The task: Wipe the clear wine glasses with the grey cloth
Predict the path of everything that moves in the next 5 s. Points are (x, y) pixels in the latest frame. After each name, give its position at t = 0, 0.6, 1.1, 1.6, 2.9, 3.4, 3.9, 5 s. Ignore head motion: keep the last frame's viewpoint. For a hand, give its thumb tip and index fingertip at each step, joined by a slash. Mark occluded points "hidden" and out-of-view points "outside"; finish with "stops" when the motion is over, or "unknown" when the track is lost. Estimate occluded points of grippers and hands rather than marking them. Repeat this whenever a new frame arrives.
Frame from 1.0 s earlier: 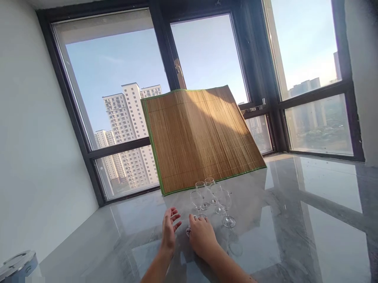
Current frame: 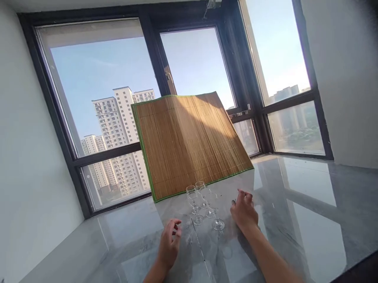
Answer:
clear wine glass: (193, 207) (193, 207) (193, 207) (193, 207) hidden (180, 211) hidden (158, 221)
clear wine glass: (192, 197) (192, 197) (192, 197) (192, 197) hidden (179, 200) hidden (161, 210)
left hand: (180, 226)/(182, 225) (185, 229)/(186, 234) (172, 230)/(173, 236) (174, 228)/(174, 235) unknown
right hand: (238, 202)/(240, 191) (236, 209)/(231, 195) (237, 210)/(235, 198) stops

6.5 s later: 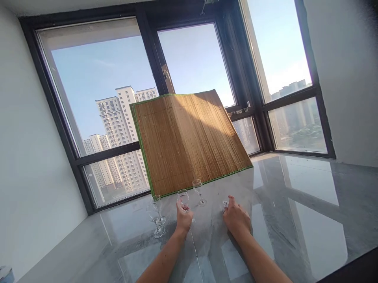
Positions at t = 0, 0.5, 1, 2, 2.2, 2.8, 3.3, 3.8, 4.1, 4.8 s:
grey cloth: (226, 205) (226, 205) (226, 205) (225, 205) (226, 204) (225, 204) (226, 206) (227, 209) (220, 213) (191, 233)
clear wine glass: (198, 190) (198, 190) (198, 190) (198, 190) (198, 190) (192, 222) (157, 237) (158, 237) (181, 225) (190, 220)
clear wine glass: (184, 206) (172, 209) (171, 210) (169, 213) stops
clear wine glass: (183, 199) (173, 201) stops
left hand: (192, 212)/(183, 199) (181, 214)/(174, 204) unknown
right hand: (230, 207)/(229, 198) (230, 208)/(229, 198) (230, 207)/(229, 199) (230, 207)/(229, 198) (230, 207)/(229, 198) (230, 207)/(228, 198) (229, 209)/(224, 196) (226, 214)/(218, 202) (226, 214)/(215, 198) (200, 234)/(192, 210)

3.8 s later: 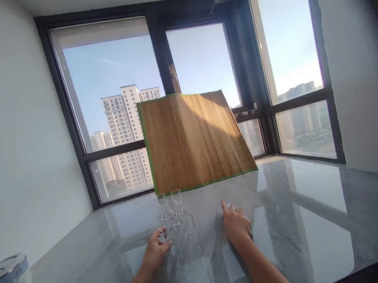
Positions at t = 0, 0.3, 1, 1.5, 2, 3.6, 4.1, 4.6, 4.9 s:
grey cloth: (232, 209) (226, 213) (201, 230) (190, 215) (208, 201) (200, 218) (218, 204) (215, 200) (221, 196)
clear wine glass: (164, 233) (187, 223) (195, 219) (200, 216) (198, 216) (198, 213) (213, 199) (211, 193) (209, 190)
left hand: (172, 237)/(168, 230) (193, 229)/(192, 232) unknown
right hand: (231, 214)/(222, 202) (231, 214)/(220, 199) (209, 232)/(202, 208) (198, 228)/(179, 209) (205, 204)/(205, 190) (195, 226)/(194, 213) (215, 206)/(218, 197) (215, 200)/(221, 191) (218, 197)/(227, 188)

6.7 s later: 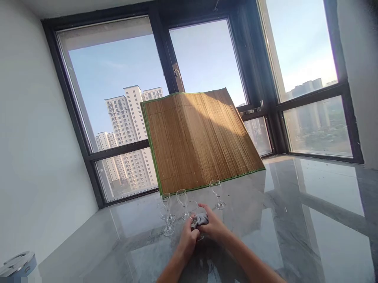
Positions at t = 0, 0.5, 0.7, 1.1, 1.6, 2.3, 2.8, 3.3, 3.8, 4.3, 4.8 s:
grey cloth: (200, 220) (216, 208) (223, 207) (223, 204) (209, 207) (210, 209) (208, 214) (210, 222) (215, 219) (221, 206) (208, 226)
clear wine glass: (194, 214) (212, 202) (218, 201) (218, 198) (217, 198) (217, 198) (217, 198) (217, 198) (222, 198) (226, 196) (227, 198)
clear wine glass: (165, 215) (165, 215) (165, 215) (167, 211) (186, 211) (193, 214) (195, 215) (178, 210) (183, 209) (189, 211) (198, 212)
right hand: (201, 229)/(197, 207) (215, 213)/(216, 200) (222, 209)/(226, 198) (224, 205)/(227, 194) (210, 213)/(207, 197) (212, 208)/(208, 193) (207, 206)/(202, 195) (211, 217)/(206, 216) (218, 220)/(215, 214) (227, 214)/(218, 212) (207, 223)/(200, 214)

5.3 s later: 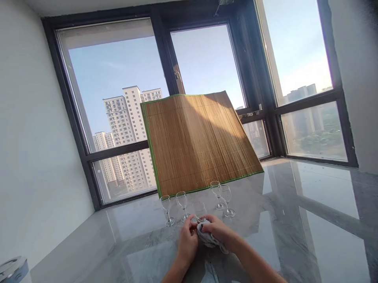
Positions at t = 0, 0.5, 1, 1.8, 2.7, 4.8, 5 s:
grey cloth: (207, 234) (208, 220) (206, 217) (207, 229) (207, 220) (203, 221) (211, 217)
clear wine glass: (199, 216) (205, 201) (206, 198) stops
clear wine glass: (167, 208) (167, 208) (167, 209) (190, 223) (193, 216) (200, 219) (207, 211)
left hand: (197, 228)/(196, 215) (165, 218)/(161, 213) (172, 218)/(165, 212) (186, 217)/(185, 214) (191, 224)/(191, 220) unknown
right hand: (204, 231)/(197, 224) (204, 211)/(204, 207) (207, 221)/(204, 214) (212, 231)/(202, 211) (209, 222)/(205, 203) (202, 224)/(200, 210) (210, 218)/(210, 205)

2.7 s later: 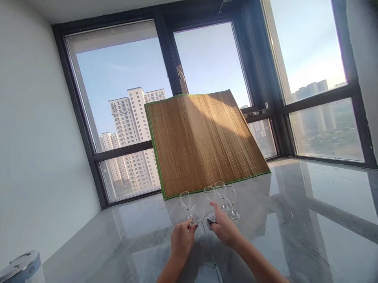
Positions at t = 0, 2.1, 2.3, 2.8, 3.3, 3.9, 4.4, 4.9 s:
grey cloth: (211, 221) (207, 222) (215, 218) (224, 209) (202, 241) (205, 233) (212, 227) (211, 226)
clear wine glass: (197, 217) (204, 220) (211, 212) (214, 205) stops
clear wine glass: (186, 204) (186, 204) (186, 204) (186, 204) (184, 211) stops
right hand: (213, 223)/(208, 203) (206, 225)/(204, 211) (215, 219)/(214, 206) (221, 209)/(228, 202) (204, 262)/(195, 230) (213, 236)/(205, 232) (217, 230)/(211, 221) (220, 229)/(212, 223)

